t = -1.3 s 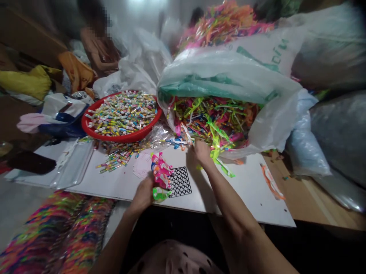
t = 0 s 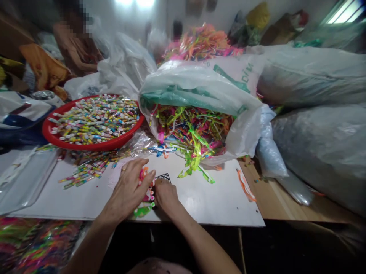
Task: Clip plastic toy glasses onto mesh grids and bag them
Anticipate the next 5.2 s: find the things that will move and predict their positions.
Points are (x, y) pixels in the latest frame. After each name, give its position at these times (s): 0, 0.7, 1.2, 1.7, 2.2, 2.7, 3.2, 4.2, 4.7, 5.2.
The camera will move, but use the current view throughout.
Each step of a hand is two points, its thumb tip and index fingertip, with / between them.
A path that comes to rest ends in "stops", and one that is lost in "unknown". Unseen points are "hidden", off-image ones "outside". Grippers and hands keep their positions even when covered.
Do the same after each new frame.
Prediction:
green toy glasses: hidden (197, 147) (180, 149) (187, 194) hidden hidden hidden hidden hidden hidden
pink toy glasses: hidden hidden hidden hidden hidden (200, 160) (175, 178) hidden hidden hidden
lime toy glasses: hidden hidden hidden hidden hidden hidden hidden (183, 177) (174, 160) (170, 168)
left hand: (152, 169)/(150, 160) (146, 169)/(151, 157) (150, 165)/(152, 157) (147, 168)/(154, 160) (150, 164)/(151, 157) (146, 164)/(150, 157) (146, 164)/(152, 158) (150, 163)/(148, 156) stops
right hand: (158, 189)/(156, 185) (186, 167)/(183, 165) (187, 168)/(189, 165) (165, 191)/(166, 192) (164, 190)/(161, 188) (186, 181)/(181, 177) (182, 191)/(184, 181) (189, 168)/(186, 169) (184, 163)/(185, 162) (183, 172)/(182, 175)

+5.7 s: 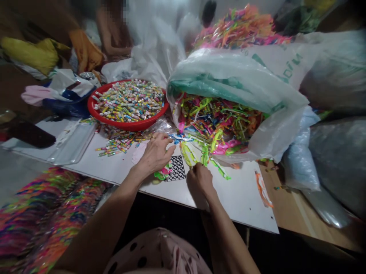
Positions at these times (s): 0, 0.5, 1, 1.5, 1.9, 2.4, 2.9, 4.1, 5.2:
lime toy glasses: (187, 155) (183, 177) hidden hidden hidden hidden hidden hidden hidden
lime toy glasses: (205, 155) (205, 155) (205, 151) (201, 166) hidden hidden hidden hidden hidden
green and white toy glasses: hidden hidden hidden hidden hidden (201, 151) (188, 169) hidden hidden
lime toy glasses: hidden hidden hidden hidden hidden hidden hidden (217, 147) (200, 167)
left hand: (174, 145)/(173, 143) (174, 144)/(173, 141) (177, 152)/(175, 150) (181, 141)/(178, 142) (180, 142)/(179, 138) (173, 143)/(177, 140) (173, 143)/(176, 141) (176, 141)/(175, 141) (176, 140)/(175, 141)
right hand: (191, 168)/(192, 169) (174, 179)/(172, 177) (198, 167)/(195, 165) (181, 165)/(179, 163) (174, 165)/(172, 161) (193, 167)/(191, 167) (197, 158)/(194, 158) (199, 157)/(197, 158) (179, 168)/(177, 166)

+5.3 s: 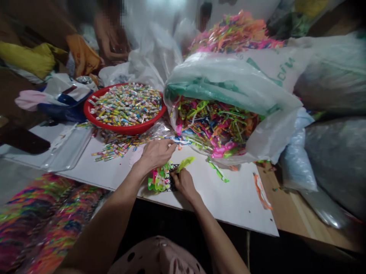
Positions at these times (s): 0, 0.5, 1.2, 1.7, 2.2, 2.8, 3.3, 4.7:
blue and white toy glasses: hidden hidden (202, 144) (181, 176) (198, 191) (198, 191) (198, 191) (198, 186)
left hand: (176, 144)/(174, 146) (175, 144)/(171, 143) (175, 144)/(172, 145) (176, 145)/(173, 144) (173, 143)/(170, 143) (174, 144)/(170, 144) (172, 144)/(168, 144) (185, 198)/(188, 195)
right hand: (174, 174)/(173, 173) (219, 142)/(220, 138) (185, 174)/(186, 164) (173, 179)/(170, 178) (211, 151)/(209, 150) (198, 184)/(190, 179) (169, 176)/(171, 175) (206, 188)/(206, 187)

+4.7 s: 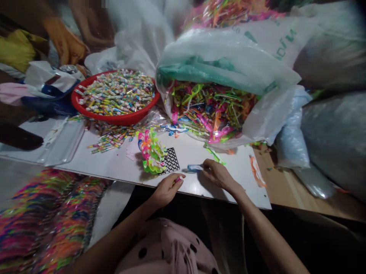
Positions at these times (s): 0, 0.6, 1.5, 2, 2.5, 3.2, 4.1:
blue and white toy glasses: (195, 168) (203, 162) (209, 161) (180, 152) hidden hidden hidden
orange toy glasses: (217, 122) (217, 122) (217, 122) (217, 122) (217, 122) (219, 121) (164, 165)
left hand: (183, 180)/(185, 178) (192, 183)/(191, 179) (186, 177)/(193, 167) (163, 127)/(155, 120) (169, 139)/(164, 127) (171, 138)/(170, 131) (174, 137)/(166, 131)
right hand: (203, 170)/(203, 169) (195, 166)/(196, 167) (189, 175)/(189, 179) (170, 159)/(171, 162) (168, 161)/(168, 161) (214, 137)/(215, 132) (173, 170)/(170, 167)

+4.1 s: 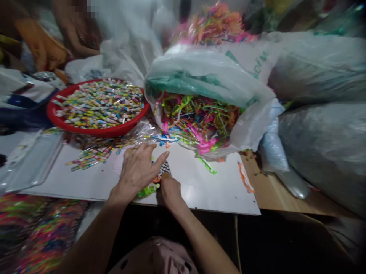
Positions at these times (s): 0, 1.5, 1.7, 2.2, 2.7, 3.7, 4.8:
pink toy glasses: (206, 145) (197, 159) (193, 162) (193, 143) (190, 178) hidden hidden
pink toy glasses: hidden (194, 139) (194, 139) (194, 139) (194, 139) (177, 151) hidden
pink and white toy glasses: hidden (185, 151) (198, 157) stops
left hand: (165, 152)/(157, 145) (161, 150)/(158, 143) (162, 149)/(158, 143) (163, 150)/(159, 144) (162, 149)/(158, 144) (159, 150)/(159, 143) (171, 141)/(165, 137)
right hand: (165, 184)/(163, 180) (207, 151)/(206, 153) (198, 154)/(197, 154) (191, 157)/(191, 158) (171, 181)/(168, 179) (178, 167)/(178, 157) (166, 163)/(164, 160)

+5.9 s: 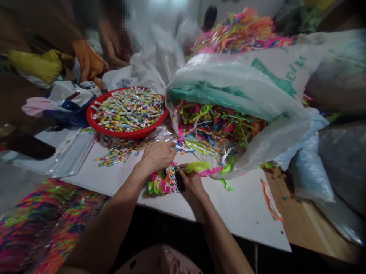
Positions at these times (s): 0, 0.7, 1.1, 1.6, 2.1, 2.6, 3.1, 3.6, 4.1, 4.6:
orange toy glasses: hidden hidden (183, 165) (203, 172) (168, 172) (168, 172) hidden hidden hidden hidden
pink toy glasses: hidden hidden hidden hidden hidden (192, 148) (176, 183) hidden hidden hidden
lime toy glasses: hidden hidden hidden hidden hidden hidden hidden hidden (192, 167) (182, 161)
right hand: (181, 172)/(179, 171) (197, 137)/(197, 136) (197, 179)/(195, 180) (181, 175)/(180, 173) (185, 168)/(183, 165) (193, 168)/(193, 163) (176, 181)/(173, 179) (200, 123)/(195, 121) (183, 163)/(184, 161) (193, 174)/(193, 172)

